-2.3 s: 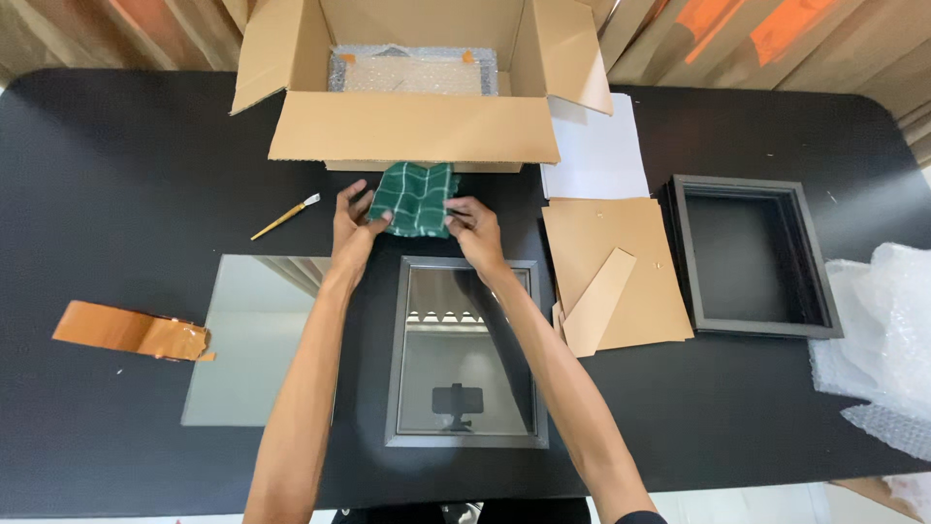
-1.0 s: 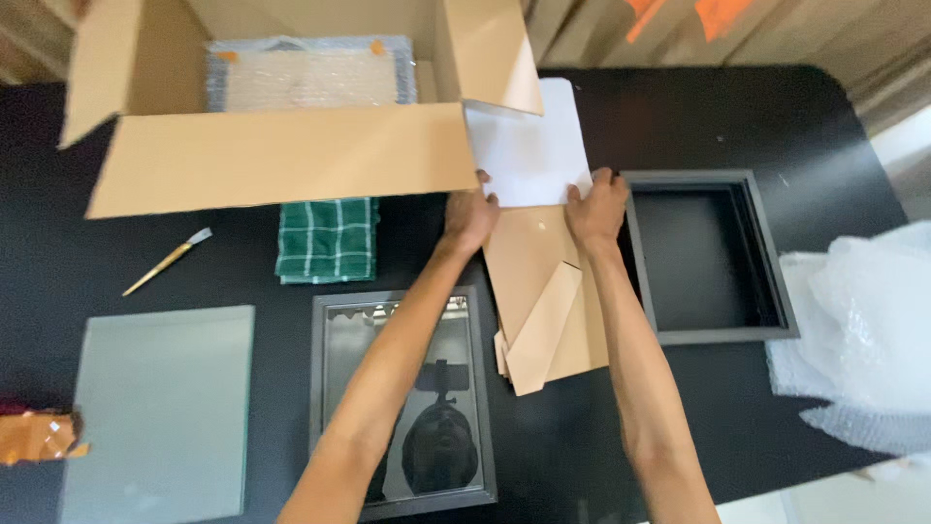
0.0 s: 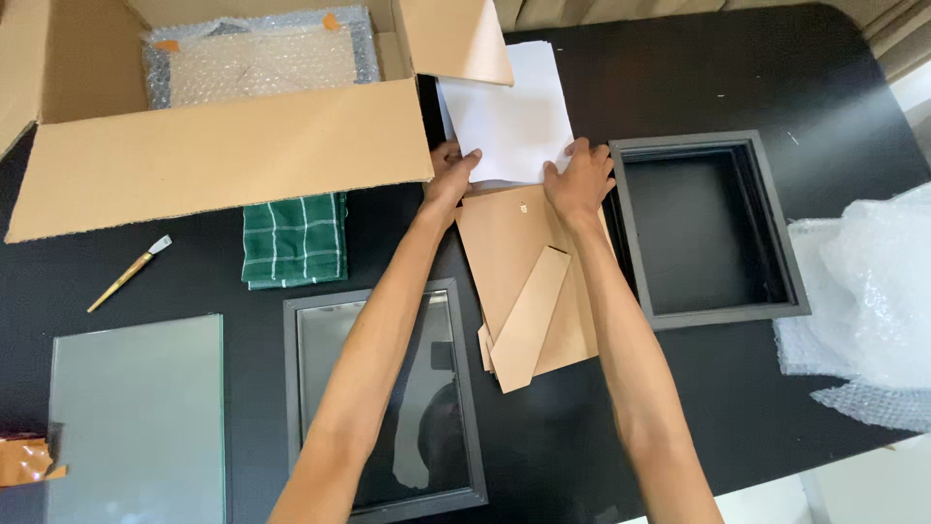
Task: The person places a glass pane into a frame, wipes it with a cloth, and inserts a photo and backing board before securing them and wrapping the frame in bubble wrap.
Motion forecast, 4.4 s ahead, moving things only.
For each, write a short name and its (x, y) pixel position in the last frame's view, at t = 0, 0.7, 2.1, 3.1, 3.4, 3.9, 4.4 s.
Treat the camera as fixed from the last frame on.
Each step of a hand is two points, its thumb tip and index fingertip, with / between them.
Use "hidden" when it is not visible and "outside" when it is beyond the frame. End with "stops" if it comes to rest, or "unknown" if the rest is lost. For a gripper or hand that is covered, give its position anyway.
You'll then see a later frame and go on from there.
white-backed photo sheet: (509, 116) (465, 173) (313, 520) (363, 379) (363, 393) (367, 422) (367, 427)
left hand: (481, 146)/(461, 141) (419, 183)/(452, 195) (334, 471)/(338, 420) (282, 382)/(277, 370) (282, 398)/(278, 385) (275, 417)/(285, 407) (277, 428)/(286, 413)
right hand: (551, 169)/(570, 156) (505, 228)/(499, 207) (326, 518)/(348, 522) (439, 357)/(451, 349) (439, 371)/(449, 365) (445, 408)/(450, 400) (446, 410)/(453, 399)

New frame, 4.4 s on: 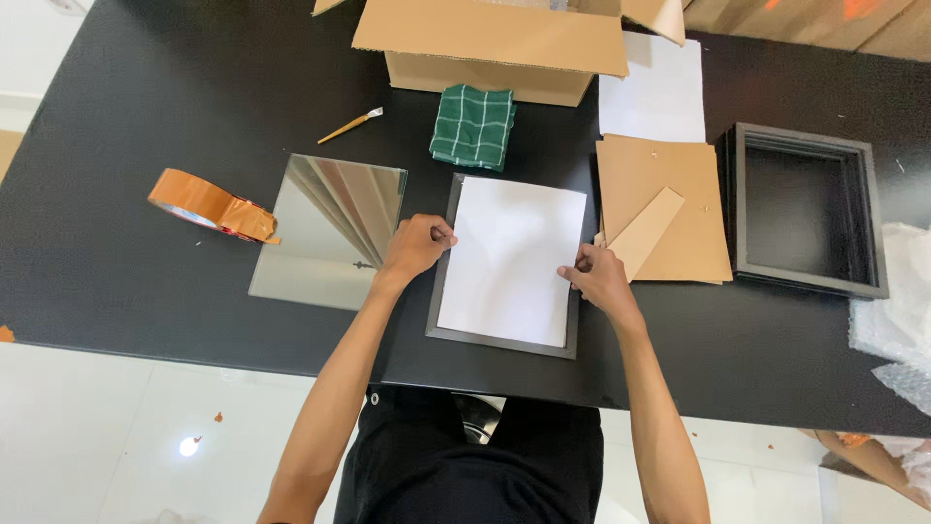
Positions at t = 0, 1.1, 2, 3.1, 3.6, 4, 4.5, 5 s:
left hand: (447, 241)/(454, 236) (447, 243)/(450, 236) (495, 279)/(495, 249) (479, 307)/(481, 270) (484, 277)/(489, 268) (591, 252)/(590, 250) (609, 218)/(608, 199) (609, 204)/(596, 184)
right hand: (565, 276)/(570, 272) (553, 280)/(572, 249) (517, 285)/(531, 250) (530, 313)/(529, 277) (554, 290)/(553, 282) (661, 251)/(659, 252) (657, 231)/(672, 223) (673, 232)/(674, 222)

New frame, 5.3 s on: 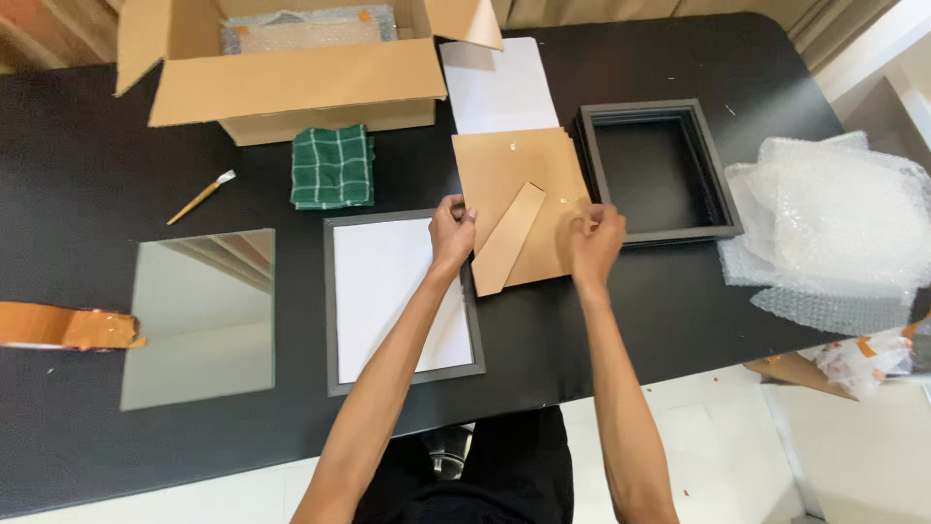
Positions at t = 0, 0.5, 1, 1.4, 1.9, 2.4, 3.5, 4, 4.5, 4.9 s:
brown backing board with stand: (524, 208) (440, 268) (398, 297) stops
left hand: (470, 210)/(466, 200) (380, 265)/(373, 251) (338, 301)/(330, 287) (337, 296)/(337, 284) (343, 293)/(340, 285) (345, 293)/(342, 284) (332, 302)/(323, 285) (335, 301)/(326, 284) (361, 310)/(364, 285) (355, 311)/(355, 286)
right hand: (578, 221)/(584, 212) (508, 253)/(510, 248) (459, 280)/(464, 275) (459, 279)/(464, 275) (460, 278)/(464, 275) (457, 276)/(461, 273) (451, 290)/(454, 278) (450, 301)/(441, 290) (440, 314)/(445, 284) (424, 320)/(436, 287)

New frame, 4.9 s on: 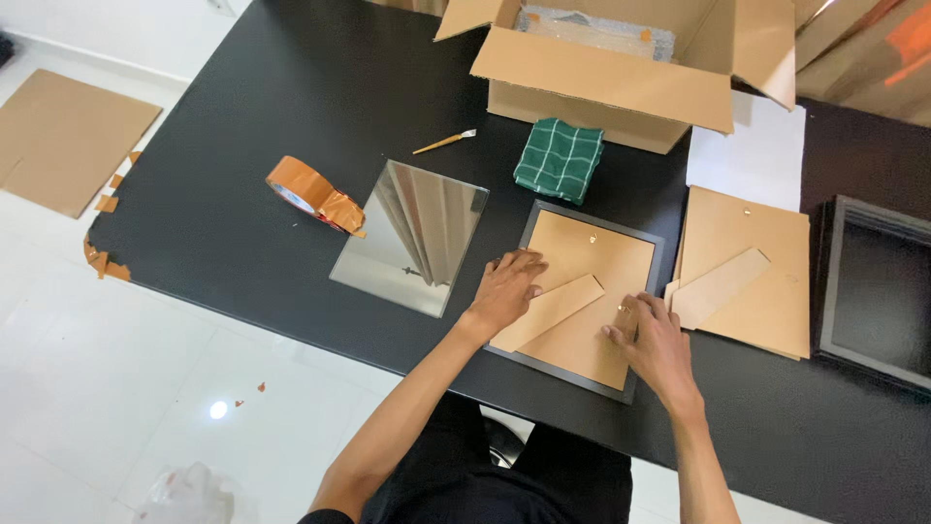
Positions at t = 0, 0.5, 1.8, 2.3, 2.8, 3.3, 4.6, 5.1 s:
red dispenser with brown tape roll: (314, 195) (314, 195) (307, 196) (309, 198) (305, 198) (294, 196) (478, 200) (454, 192)
left hand: (538, 291)/(545, 269) (540, 291)/(542, 270) (298, 208)/(286, 198) (314, 196)/(308, 194) (316, 186)/(309, 182) (299, 186)/(286, 167) (493, 180)/(479, 159) (466, 174)/(450, 149)
right hand: (604, 329)/(624, 304) (597, 329)/(622, 304) (494, 289)/(496, 278) (378, 251)/(383, 234) (336, 237)/(346, 202) (350, 215)/(356, 221) (527, 242)/(533, 251) (511, 242)/(520, 248)

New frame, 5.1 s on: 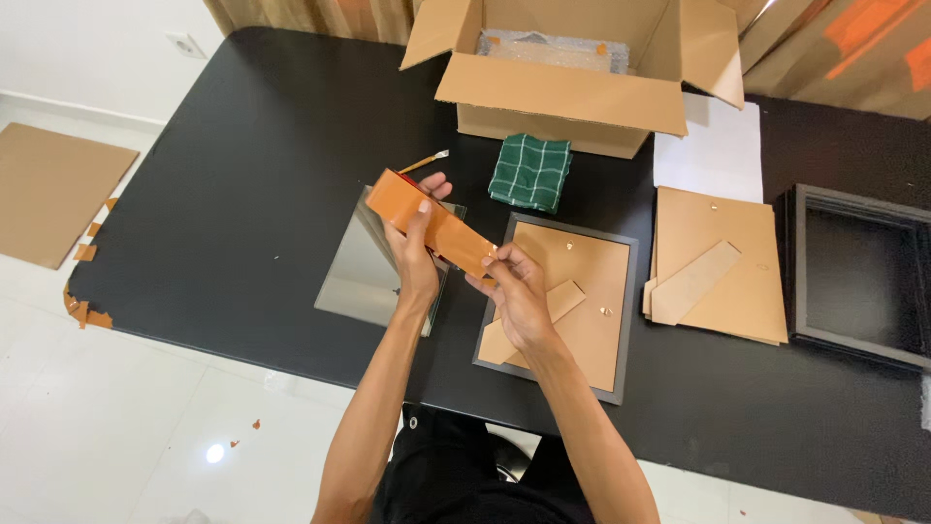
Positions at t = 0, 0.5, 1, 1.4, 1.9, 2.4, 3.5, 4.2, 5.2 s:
red dispenser with brown tape roll: (422, 218) (422, 219) (420, 218) (417, 222) (423, 220) (421, 220) (453, 221) (449, 222) (319, 216)
left hand: (429, 201)/(413, 177) (434, 198)/(402, 168) (415, 195)/(410, 185) (398, 196)/(394, 181) (393, 196)/(411, 192) (387, 190)/(413, 194) (409, 188)/(430, 190) (399, 190)/(431, 197) (318, 190)/(309, 189)
right hand: (481, 261)/(491, 267) (489, 263)/(502, 267) (491, 263)/(502, 266) (482, 262)/(492, 272) (480, 274)/(484, 277) (507, 284)/(486, 254) (533, 264)/(510, 269) (488, 284)/(498, 278) (521, 289)/(525, 270)

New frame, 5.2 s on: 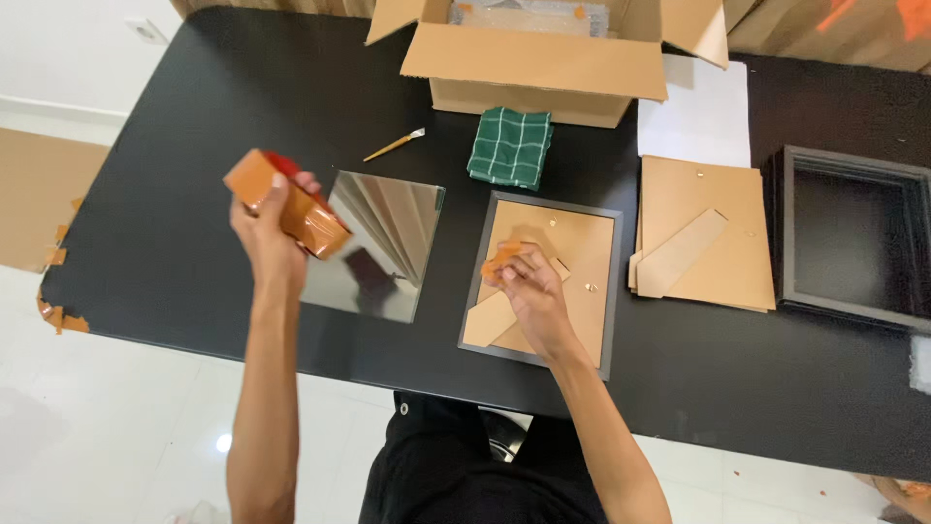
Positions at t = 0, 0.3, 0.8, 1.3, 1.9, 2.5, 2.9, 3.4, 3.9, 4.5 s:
red dispenser with brown tape roll: (287, 204) (237, 209) (233, 219) stops
strip of brown tape: (500, 261) (521, 260) (530, 265) (530, 257) (573, 248) (576, 248) (594, 237) (547, 233) (514, 230) hidden
small scrap of brown tape: hidden hidden hidden hidden hidden hidden (539, 248) (516, 252) (491, 257) (488, 259)
left hand: (283, 176)/(275, 175) (248, 187)/(232, 185) (223, 196)/(216, 204) (374, 229)/(373, 229) (556, 252)/(553, 247) (555, 260)/(556, 259) (531, 253)/(531, 250) (509, 254)/(509, 254) (485, 258)/(482, 265) (480, 260)/(475, 267)
right hand: (503, 269)/(508, 248) (523, 276)/(526, 246) (532, 275)/(532, 258) (532, 263)/(531, 240) (573, 260)/(578, 238) (576, 256)/(578, 236) (579, 262)/(594, 236) (522, 263)/(552, 226) (500, 254)/(511, 224) (493, 256)/(503, 231)

